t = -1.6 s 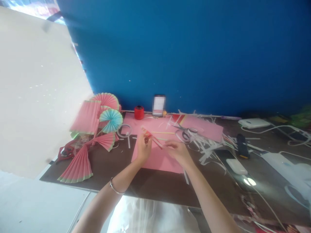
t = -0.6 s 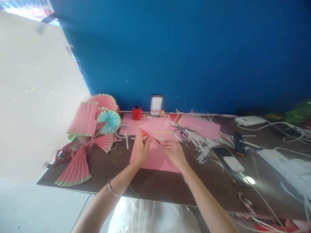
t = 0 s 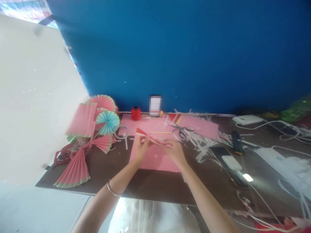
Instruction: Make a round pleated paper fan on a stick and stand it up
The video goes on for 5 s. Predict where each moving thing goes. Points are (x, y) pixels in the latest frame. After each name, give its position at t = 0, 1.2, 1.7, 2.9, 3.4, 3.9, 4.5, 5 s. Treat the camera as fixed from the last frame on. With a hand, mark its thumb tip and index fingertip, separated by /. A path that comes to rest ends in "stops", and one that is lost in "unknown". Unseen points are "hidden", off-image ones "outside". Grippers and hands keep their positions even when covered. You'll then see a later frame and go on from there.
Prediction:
red and pink pleated paper fan with yellow rim: (147, 136) (147, 134) (147, 139) (140, 144) (139, 144) stops
white tape backing strip: hidden hidden hidden hidden (163, 140) (186, 132) (181, 142) (181, 142)
left hand: (148, 136)/(148, 138) (145, 134)/(147, 134) (156, 143)/(159, 139) (155, 146)/(157, 146) (153, 142)/(155, 144) stops
right hand: (159, 143)/(160, 145) (159, 143)/(161, 144) (160, 144)/(159, 143) (161, 145)/(157, 145) (168, 146)/(164, 145) (187, 134)/(185, 136) (185, 142)/(184, 145) (186, 138)/(184, 141)

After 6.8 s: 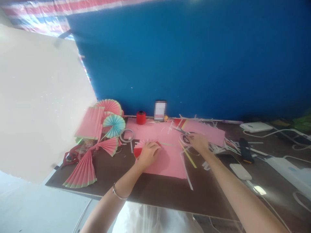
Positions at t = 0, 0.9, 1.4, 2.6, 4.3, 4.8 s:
red and pink pleated paper fan with yellow rim: (142, 147) (143, 147) (144, 147) (144, 147) (147, 145) (154, 144)
white tape backing strip: (188, 136) (192, 136) (193, 136) (195, 138) hidden hidden
left hand: (159, 149)/(162, 151) (159, 149)/(162, 151) (160, 150)/(163, 152) (160, 150)/(162, 152) (159, 148)/(163, 146) (157, 147)/(161, 141)
right hand: (188, 136)/(188, 139) (198, 136)/(196, 136) (199, 136)/(194, 135) (201, 138)/(199, 138) (197, 139)/(198, 134) (164, 145)/(163, 143)

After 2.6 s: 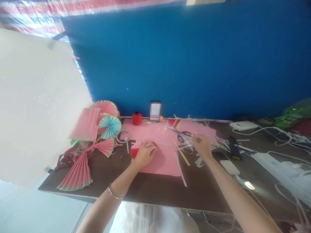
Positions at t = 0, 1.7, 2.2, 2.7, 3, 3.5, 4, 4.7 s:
red and pink pleated paper fan with yellow rim: (139, 147) (142, 145) (150, 143) (153, 141) (150, 140) (149, 141) (150, 138) (148, 137)
left hand: (156, 149)/(158, 151) (154, 147)/(158, 145) (152, 146)/(155, 141) unknown
right hand: (193, 136)/(192, 136) (189, 137)/(191, 133) (158, 145)/(158, 142) (165, 142)/(165, 141) (163, 144)/(163, 143) (162, 145)/(158, 141) (158, 147)/(157, 146) (160, 149)/(154, 146)

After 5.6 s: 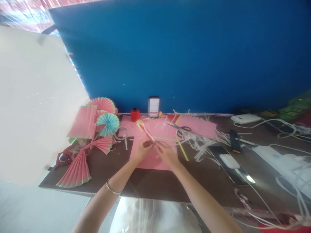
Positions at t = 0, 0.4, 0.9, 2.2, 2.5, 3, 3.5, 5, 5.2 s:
red and pink pleated paper fan with yellow rim: (146, 132) (146, 132) (146, 132) (164, 138) (160, 133) (162, 138) stops
right hand: (157, 145)/(152, 143) (157, 146)/(152, 143) (157, 145)/(152, 143) (177, 134)/(175, 134) (171, 138)/(169, 137) (164, 143)/(159, 140) (156, 144)/(155, 144) (193, 131)/(189, 129) (185, 132)/(186, 126)

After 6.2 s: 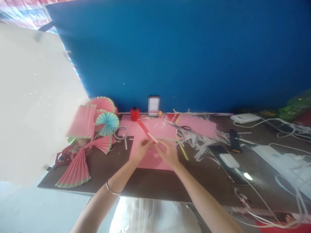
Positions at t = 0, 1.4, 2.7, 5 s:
red and pink pleated paper fan with yellow rim: (148, 133) (145, 129) (150, 128) (158, 138)
thin yellow stick: (183, 150) (183, 150) (183, 150) (190, 111)
left hand: (153, 140)/(154, 141) (153, 145)/(153, 143) (153, 146)/(154, 144) (147, 150)/(150, 144)
right hand: (155, 145)/(153, 140) (156, 145)/(152, 144) (157, 145)/(154, 146) (182, 122)/(181, 120)

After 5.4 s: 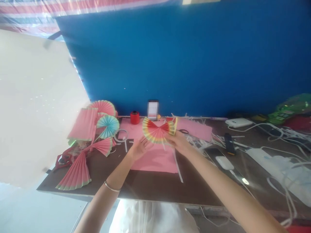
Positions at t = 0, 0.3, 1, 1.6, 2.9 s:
red and pink pleated paper fan with yellow rim: (156, 131) (151, 137) (150, 140) (150, 140) (148, 139)
thin yellow stick: (175, 126) (168, 140) (162, 146) (162, 147) (160, 149)
left hand: (140, 138)/(146, 135) (152, 143)/(152, 138) (150, 146)/(150, 138) stops
right hand: (164, 135)/(163, 134) (155, 143)/(157, 143) (169, 150)/(162, 145) (168, 151)/(160, 147) (165, 152)/(159, 149)

